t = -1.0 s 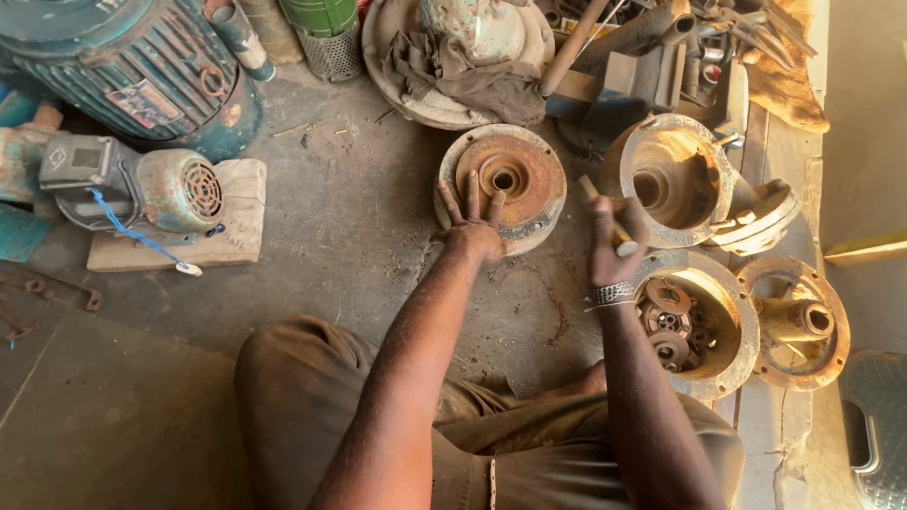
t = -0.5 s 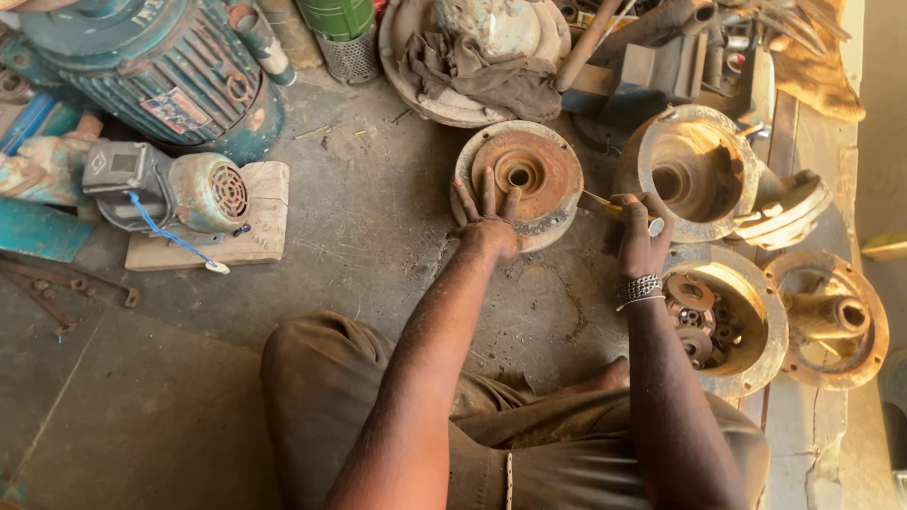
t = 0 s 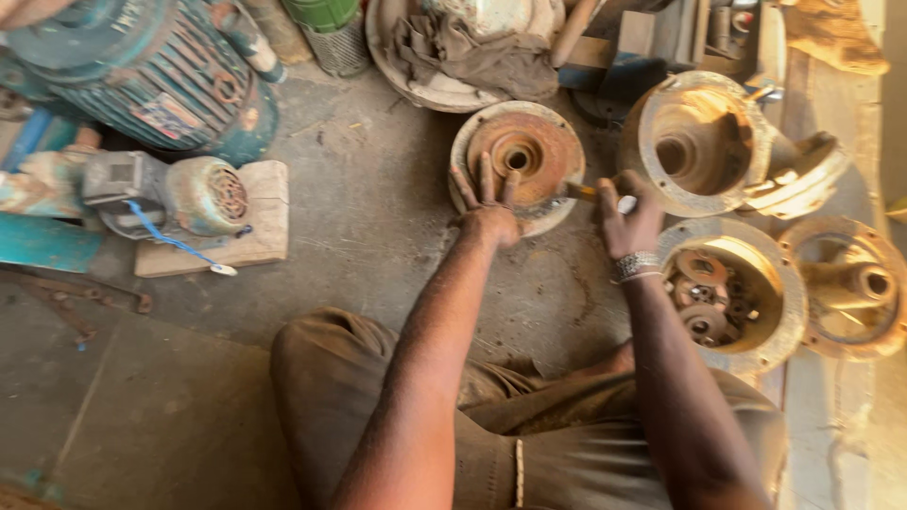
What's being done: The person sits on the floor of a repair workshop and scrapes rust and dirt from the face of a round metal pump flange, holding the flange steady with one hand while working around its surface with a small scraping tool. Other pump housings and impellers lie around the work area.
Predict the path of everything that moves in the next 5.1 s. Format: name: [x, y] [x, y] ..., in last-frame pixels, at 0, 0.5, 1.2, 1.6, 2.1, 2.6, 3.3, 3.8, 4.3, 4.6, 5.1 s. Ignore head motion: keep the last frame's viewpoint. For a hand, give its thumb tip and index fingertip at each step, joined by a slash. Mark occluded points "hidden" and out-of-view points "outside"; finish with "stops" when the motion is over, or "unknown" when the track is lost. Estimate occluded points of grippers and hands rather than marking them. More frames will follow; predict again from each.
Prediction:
small yellow-handled scraper: [590, 194] [616, 171] [597, 190] [585, 199] [621, 176] [591, 195] [609, 183] [607, 182] [612, 175] [603, 185] [592, 197]
right hand: [606, 178]/[605, 197] [622, 175]/[615, 199] [602, 178]/[607, 206] [574, 188]/[591, 190] [624, 174]/[612, 184] [604, 178]/[601, 198] [613, 164]/[618, 186] [605, 172]/[612, 192] [615, 173]/[616, 192] [607, 180]/[607, 192] [610, 179]/[612, 194]

